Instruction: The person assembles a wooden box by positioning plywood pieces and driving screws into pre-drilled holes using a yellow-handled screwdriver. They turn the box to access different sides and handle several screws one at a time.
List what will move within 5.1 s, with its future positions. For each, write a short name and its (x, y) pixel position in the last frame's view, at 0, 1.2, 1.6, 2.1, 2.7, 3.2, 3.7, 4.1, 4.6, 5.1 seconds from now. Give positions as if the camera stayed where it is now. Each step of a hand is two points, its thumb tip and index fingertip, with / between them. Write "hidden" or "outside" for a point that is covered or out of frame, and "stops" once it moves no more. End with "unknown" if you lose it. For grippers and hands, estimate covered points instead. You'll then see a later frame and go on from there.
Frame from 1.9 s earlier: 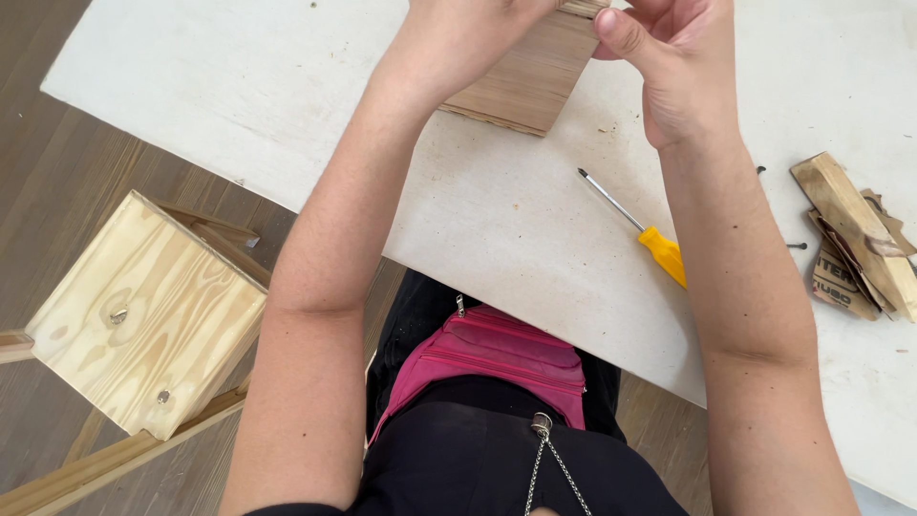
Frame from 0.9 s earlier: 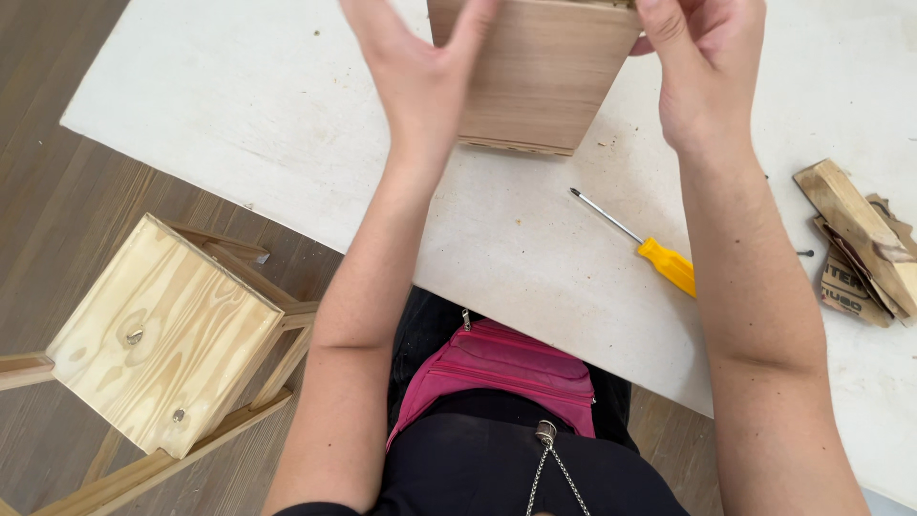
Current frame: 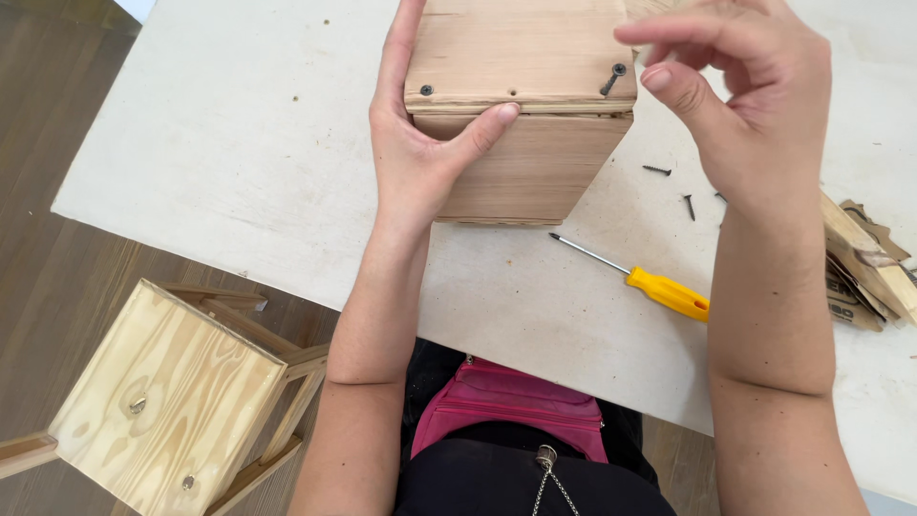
black screw: (612, 79) (609, 93) (600, 99) (603, 87) (603, 87) (611, 88) (618, 89) stops
left hand: (512, 102)/outside (513, 111)/outside (512, 114)/outside (512, 117)/(428, 2) (504, 109)/(418, 2) (507, 115)/(435, 15) (503, 115)/(436, 19) (502, 114)/(437, 20) (508, 122)/(457, 41) (503, 124)/(455, 83)
right hand: (629, 68)/(630, 32) (598, 90)/(617, 87) (591, 93)/(614, 90) (608, 93)/(619, 56) (631, 130)/(634, 28) (585, 78)/(625, 81) (599, 89)/(605, 81) (587, 75)/(638, 90) (601, 149)/(624, 48) (577, 92)/(622, 91)

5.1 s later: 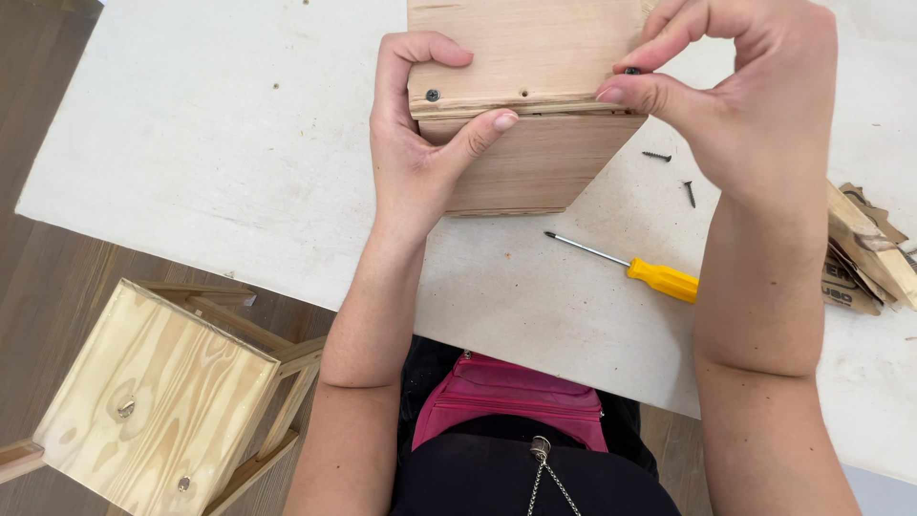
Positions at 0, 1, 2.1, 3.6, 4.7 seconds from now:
plywood box: (524, 95) (523, 95) (519, 101) (501, 99) (503, 99)
black screw: (630, 73) hidden hidden hidden (665, 51)
left hand: (509, 110)/(456, 66) (506, 110)/(455, 67) (482, 93)/(456, 79) (427, 86)/(438, 77) (420, 91)/(434, 13)
right hand: (586, 74)/(635, 73) (584, 56)/(620, 70) (605, 83)/(613, 100) (584, 97)/(557, 132) (665, 41)/(631, 34)

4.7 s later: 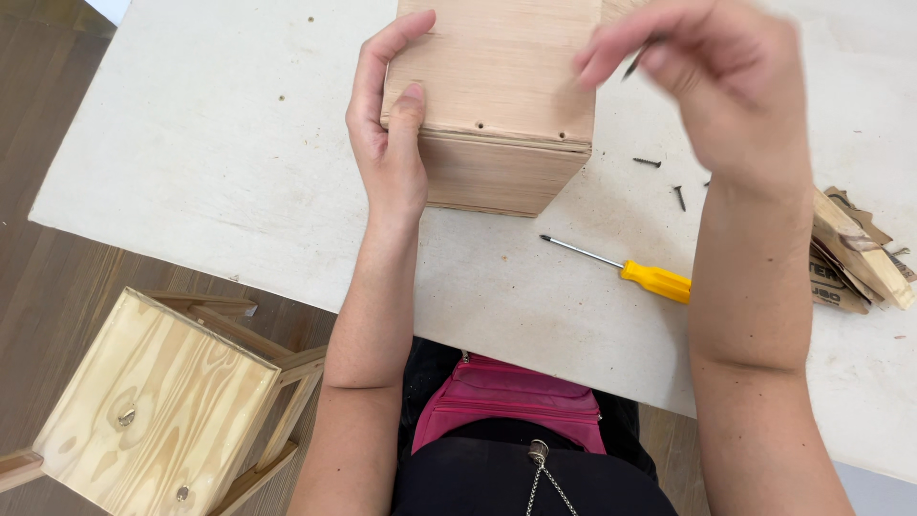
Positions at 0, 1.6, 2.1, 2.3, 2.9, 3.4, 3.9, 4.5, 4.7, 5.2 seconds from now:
plywood box: (491, 103) (537, 65) (547, 76) (546, 80) (537, 96) (537, 98) (542, 94) (540, 105) stops
black screw: (638, 57) hidden hidden hidden hidden hidden hidden (608, 74) (553, 109) (550, 137)
left hand: (415, 95)/(427, 25) (580, 65)/(619, 48) (532, 95)/(566, 66) (518, 101)/(552, 68) (486, 88)/(518, 63) (489, 115)/(526, 64) (482, 108)/(524, 55) (481, 117)/(531, 62) (487, 125)/(537, 67) (517, 127)/(554, 93)
right hand: (636, 48)/(606, 43) outside (714, 219)/(649, 217) (717, 210)/(638, 191) (646, 221)/(536, 160) (625, 210)/(521, 168) (604, 204)/(520, 166) (584, 58)/(619, 50) (542, 94)/(578, 82) (540, 142)/(546, 131)

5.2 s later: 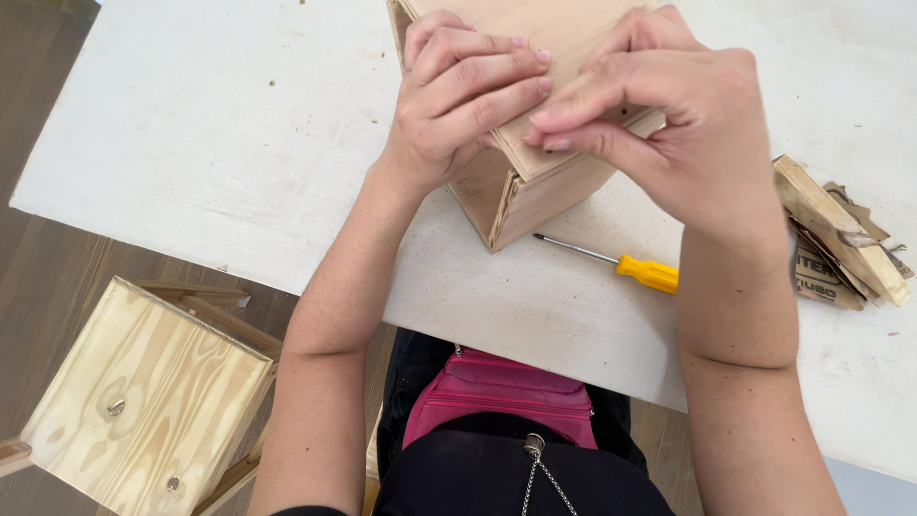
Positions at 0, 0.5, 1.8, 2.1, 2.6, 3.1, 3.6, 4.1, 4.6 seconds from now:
plywood box: (537, 100) (540, 106) (535, 106) (536, 108) (537, 106) (532, 108) (543, 114) (546, 132) (544, 131)
black screw: (545, 130) (541, 161) (542, 159) (547, 151) (544, 160) (545, 151) (549, 124) (553, 98) (547, 92)
left hand: (510, 120)/(549, 84) (528, 103)/(539, 99) (510, 110)/(536, 98) (512, 117)/(537, 98) (511, 110)/(537, 98) (515, 119)/(534, 93) (501, 132)/(540, 72) (500, 97)/(534, 44) (502, 97)/(535, 41)
right hand: (534, 136)/(540, 123) (518, 161)/(530, 150) (527, 157)/(516, 142) (498, 189)/(551, 139) (530, 160)/(523, 147) (536, 133)/(519, 138) (533, 123)/(528, 118) (551, 76)/(540, 69) (544, 75)/(556, 75)

